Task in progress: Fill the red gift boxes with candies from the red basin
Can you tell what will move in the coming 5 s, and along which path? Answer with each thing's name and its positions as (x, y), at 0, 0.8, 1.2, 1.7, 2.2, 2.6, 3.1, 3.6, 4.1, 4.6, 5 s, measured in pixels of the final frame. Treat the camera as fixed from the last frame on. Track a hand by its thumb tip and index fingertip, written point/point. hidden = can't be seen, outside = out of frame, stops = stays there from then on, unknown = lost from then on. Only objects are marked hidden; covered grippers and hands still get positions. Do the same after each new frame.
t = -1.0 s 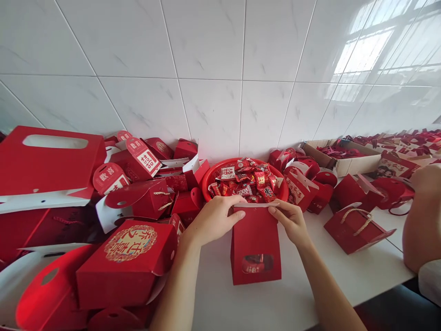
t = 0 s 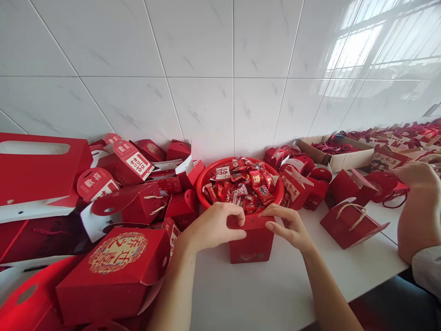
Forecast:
plain red gift box with folded top: (252, 239) (250, 240) (249, 241) (249, 241) (248, 240) (248, 239) (249, 241) (324, 224) (331, 221) (339, 221) (339, 221)
red gift box with rope handles: (350, 223) (350, 223) (350, 223) (350, 223) (350, 223) (350, 223) (350, 223) (350, 223) (350, 223) (350, 223) (394, 210)
left hand: (243, 233)/(239, 230) (246, 229)/(249, 222) (245, 230)/(250, 223) (245, 230)/(248, 223) (242, 228)/(247, 224) (241, 225)/(247, 223) (244, 227)/(249, 227) (251, 224)/(252, 214) stops
right hand: (264, 222)/(258, 220) (266, 222)/(259, 220) (268, 223)/(258, 221) (267, 223)/(256, 219) (265, 229)/(257, 221) (267, 229)/(257, 220) (265, 229)/(256, 226) (346, 225)/(341, 219) (360, 222)/(352, 215) (379, 224)/(381, 218) (414, 224)/(405, 212)

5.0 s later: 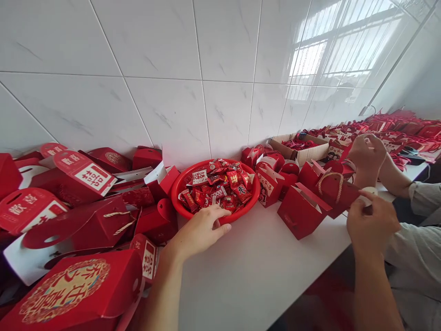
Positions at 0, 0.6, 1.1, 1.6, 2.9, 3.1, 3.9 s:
red gift box with rope handles: (338, 193) (275, 232) (256, 246) (250, 247) (266, 240) (270, 238) (295, 218)
left hand: (230, 224)/(232, 215) (233, 202)/(237, 195) (235, 242)/(251, 253) (241, 247)/(253, 237) (252, 247)/(256, 245) (258, 242)/(260, 242) (269, 234)/(266, 217)
right hand: (356, 202)/(350, 193) (308, 236)/(302, 229) (277, 255)/(267, 251) (272, 243)/(264, 240) (277, 225)/(274, 217) (281, 229)/(282, 214) (288, 218)/(285, 215)

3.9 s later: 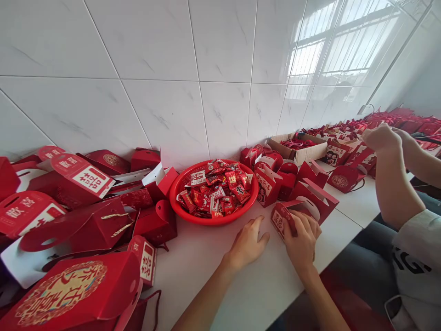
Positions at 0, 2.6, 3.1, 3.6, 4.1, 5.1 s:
red gift box with rope handles: (292, 218) (305, 215) stops
plain dark red gift box: (311, 175) (314, 150) (312, 157) (310, 166) (306, 177) (306, 177)
red gift box with cartoon couple: (267, 185) (267, 185) (267, 185) (267, 185) (267, 189) (249, 249)
left hand: (268, 234)/(264, 217) (236, 209)/(242, 207) (236, 211)/(242, 209) (237, 212)/(242, 209) (238, 213)/(244, 211) (240, 241)/(249, 239)
right hand: (286, 218)/(283, 214) (329, 133)/(325, 131) unknown

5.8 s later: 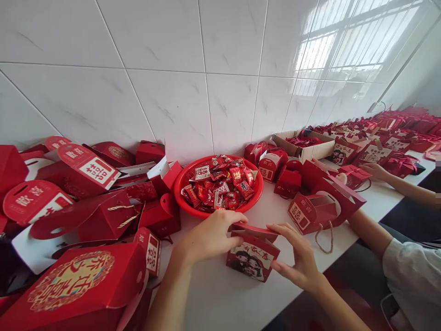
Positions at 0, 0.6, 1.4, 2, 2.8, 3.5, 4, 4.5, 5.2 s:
red gift box with cartoon couple: (252, 253) (248, 238) (242, 238) (245, 242) (274, 190) stops
red gift box with round gold emblem: (74, 291) (74, 291) (74, 291) (74, 291) (74, 291) (74, 291) outside (129, 258) (203, 269)
left hand: (241, 241)/(251, 231) (240, 218)/(249, 212) (224, 226)/(231, 229) (234, 227)/(237, 229) (231, 217)/(236, 216) outside/(272, 306) unknown
right hand: (274, 256)/(267, 227) (264, 218)/(263, 212) (256, 222)/(256, 218) (258, 228)/(248, 218) (286, 180)/(281, 181) (240, 189)/(236, 175) (128, 292)/(95, 270) (185, 205)/(196, 225) (217, 226)/(223, 240)

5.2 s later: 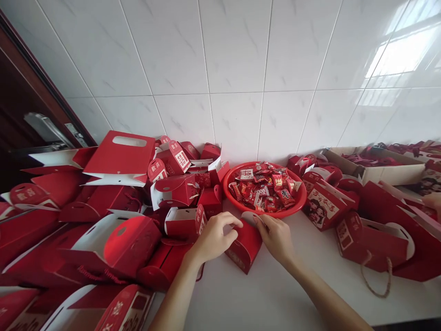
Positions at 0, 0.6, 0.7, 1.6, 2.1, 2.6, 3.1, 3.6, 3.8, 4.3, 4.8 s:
red gift box with round gold emblem: (244, 244) (246, 245) (246, 244) (254, 243) (251, 245) (245, 242) (244, 244) (243, 241) (241, 239) (239, 240) (239, 242)
left hand: (233, 231)/(244, 229) (237, 243)/(247, 223) (237, 243)/(249, 222) (259, 250)/(264, 230) (239, 234)/(245, 234) (236, 231)/(244, 221) (226, 236)/(238, 225) (234, 226)/(237, 214) (240, 236)/(237, 212) (241, 242)/(231, 212) (243, 242)/(236, 213)
right hand: (258, 216)/(261, 232) (246, 238)/(247, 244) (244, 242)/(246, 252) (267, 237)/(272, 236) (269, 238)/(275, 239) (263, 236)/(266, 237) (262, 234)/(257, 232) (258, 235)/(255, 233) (254, 239)/(254, 229) (251, 247)/(248, 223) (250, 246)/(249, 221)

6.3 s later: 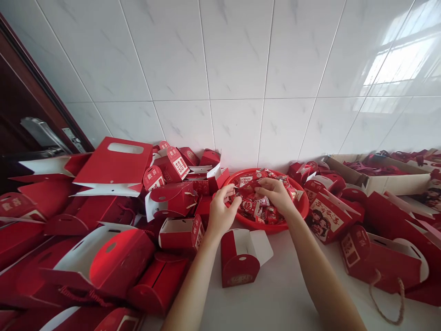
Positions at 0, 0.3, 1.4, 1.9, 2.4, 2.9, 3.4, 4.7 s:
small bunch of red wrapped candies: (234, 195) (246, 184) (228, 184) (228, 187) (229, 188) (229, 182) (241, 183) (234, 190)
left hand: (238, 196)/(236, 185) (251, 189)/(251, 189) (232, 179)/(231, 184) (228, 179)/(227, 185) (228, 180)/(227, 185) (233, 182)/(228, 173) (242, 187)/(244, 180) (234, 180)/(234, 182)
right hand: (253, 186)/(256, 189) (256, 181)/(256, 181) (251, 196)/(245, 194) (238, 202)/(236, 203) (255, 187)/(256, 184) (255, 186)/(252, 182) (253, 181)/(248, 182) (280, 192)/(280, 197)

